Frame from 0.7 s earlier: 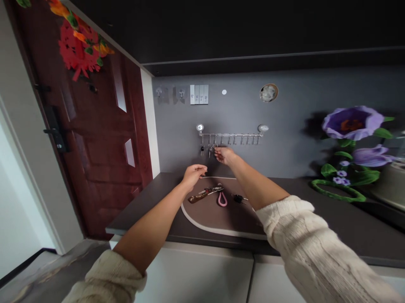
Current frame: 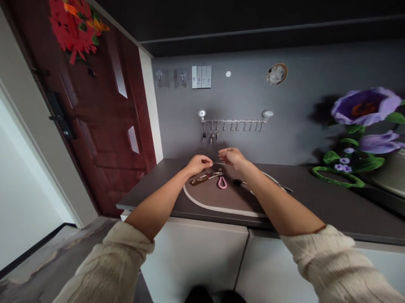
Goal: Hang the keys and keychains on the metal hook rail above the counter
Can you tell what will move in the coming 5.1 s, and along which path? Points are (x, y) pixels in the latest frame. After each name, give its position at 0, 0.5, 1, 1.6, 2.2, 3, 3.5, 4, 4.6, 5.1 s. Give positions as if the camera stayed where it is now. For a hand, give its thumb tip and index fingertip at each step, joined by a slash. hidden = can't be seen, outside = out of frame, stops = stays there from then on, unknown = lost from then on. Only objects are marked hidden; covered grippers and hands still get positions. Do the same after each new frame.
keys with tan patterned strap: (202, 178) (202, 178) (205, 176) (210, 172) (213, 170) (217, 162) (224, 153) (226, 140) (225, 143) (225, 143)
left hand: (213, 165)/(214, 164) (215, 174)/(215, 175) (214, 169)/(214, 170) (213, 157)/(212, 157) (212, 158)/(212, 155) (214, 155)/(213, 152) (212, 156)/(212, 157) (213, 158)/(215, 161) stops
right hand: (220, 154)/(220, 153) (220, 168)/(218, 167) (218, 166)/(217, 165) (213, 161)/(211, 159) (215, 159)/(212, 156) (218, 154)/(216, 155) (223, 146)/(223, 146) (228, 131)/(228, 130) (226, 135)/(226, 135) (226, 137)/(225, 137)

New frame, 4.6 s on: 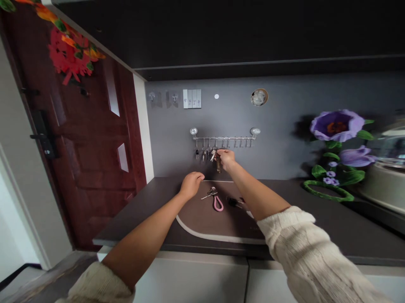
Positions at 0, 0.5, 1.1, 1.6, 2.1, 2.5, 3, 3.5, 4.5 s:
keys with pink loop strap: (217, 202) (217, 202) (217, 202) (217, 202) (217, 202) (217, 198) (219, 193) (212, 184) (216, 180)
left hand: (203, 177)/(205, 179) (203, 176)/(205, 179) (204, 173)/(204, 175) (210, 185)/(211, 184) (209, 188)/(212, 184) (212, 184)/(215, 185) (212, 176)/(213, 177) (214, 171)/(213, 170) (212, 168)/(213, 166)
right hand: (217, 151)/(217, 151) (217, 153)/(217, 154) (218, 169)/(219, 169) (217, 185)/(218, 186) (214, 191)/(216, 192) (213, 186)/(214, 186) (215, 178)/(216, 178) (218, 171)/(217, 171) (220, 167)/(218, 169)

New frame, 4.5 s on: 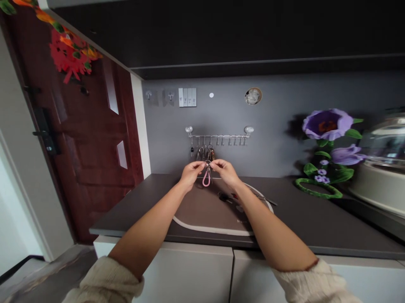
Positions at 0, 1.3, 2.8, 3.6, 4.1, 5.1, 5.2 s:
keys with pink loop strap: (207, 175) (214, 154) (215, 158) stops
black-headed key on a ring: (223, 197) (223, 197) (223, 197) (223, 197) (222, 195) (220, 182) (221, 181)
left hand: (205, 164)/(206, 163) (207, 168)/(208, 168) (214, 172)/(215, 171) (215, 189)/(215, 187) (217, 189)/(218, 189) (219, 177)/(218, 177) (220, 176)/(219, 176)
right hand: (212, 164)/(210, 166) (221, 145)/(222, 146) (223, 174)/(224, 174) (221, 194)/(221, 195) (220, 190)/(222, 192) (221, 176)/(223, 178) (222, 175)/(224, 177)

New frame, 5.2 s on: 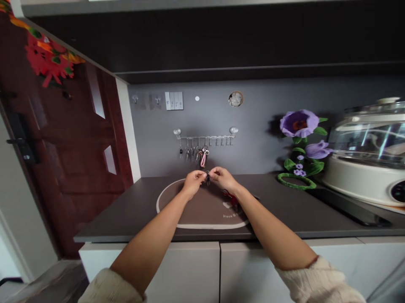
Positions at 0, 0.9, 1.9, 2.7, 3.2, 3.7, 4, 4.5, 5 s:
black-headed key on a ring: (208, 179) (211, 150) stops
key with red strap: (231, 198) (231, 198) (231, 198) (231, 198) (228, 197) (218, 189) (217, 186) (215, 184) (216, 179)
left hand: (207, 174)/(207, 175) (204, 174)/(204, 177) (207, 179)/(207, 181) (222, 193)/(223, 189) (222, 190)/(224, 190) (216, 181)/(215, 180) (213, 176)/(211, 176) stops
right hand: (209, 173)/(211, 175) (214, 146)/(214, 146) (216, 152)/(215, 151) (225, 182)/(225, 182) (225, 185)/(225, 185) (222, 184)/(223, 185) (221, 182)/(220, 182) (215, 185)/(217, 184) (219, 177)/(219, 177)

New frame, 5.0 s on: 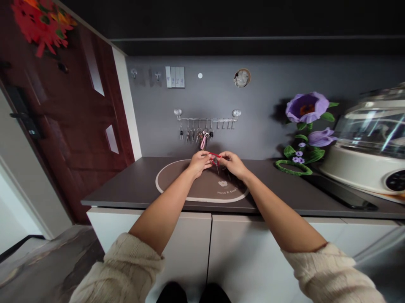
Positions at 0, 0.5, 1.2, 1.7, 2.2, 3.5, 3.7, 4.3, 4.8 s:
key with red strap: (215, 160) (219, 157) (219, 135) (219, 133) (217, 135) stops
left hand: (212, 154)/(210, 154) (218, 157)/(215, 156) (211, 157)/(211, 158) (210, 155)/(211, 157) (210, 155)/(211, 157) (215, 165)/(215, 165) (214, 166)/(215, 165) (215, 166)/(215, 165) (217, 162)/(217, 163)
right hand: (218, 158)/(218, 158) (220, 151)/(220, 151) (221, 128)/(220, 128) (222, 125)/(220, 125) (222, 127)/(219, 127) (224, 167)/(225, 168) (225, 170)/(225, 171) (223, 168)/(224, 170) (223, 162)/(222, 163)

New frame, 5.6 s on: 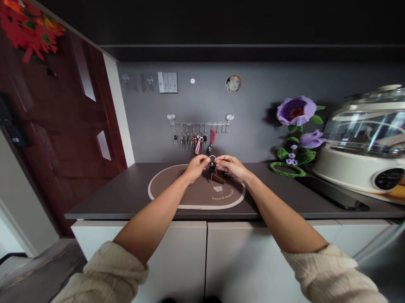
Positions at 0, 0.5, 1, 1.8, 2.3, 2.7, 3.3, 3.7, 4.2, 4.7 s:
key bunch with dark leather fob: (215, 172) (214, 170) (216, 161) (219, 139) (218, 142) stops
left hand: (211, 159)/(211, 160) (211, 158)/(210, 159) (209, 159)/(209, 160) (208, 159)/(208, 161) (208, 159)/(208, 161) (208, 160)/(208, 161) (209, 163)/(209, 165) (210, 167)/(211, 169) (215, 169)/(215, 168) (211, 172)/(213, 172)
right hand: (218, 162)/(216, 160) (217, 159)/(217, 160) (219, 149)/(219, 152) (222, 129)/(222, 132) (220, 133)/(221, 135) (221, 135)/(220, 137) (222, 141)/(221, 141) (223, 157)/(222, 158) (226, 172)/(227, 173) (221, 173)/(224, 174)

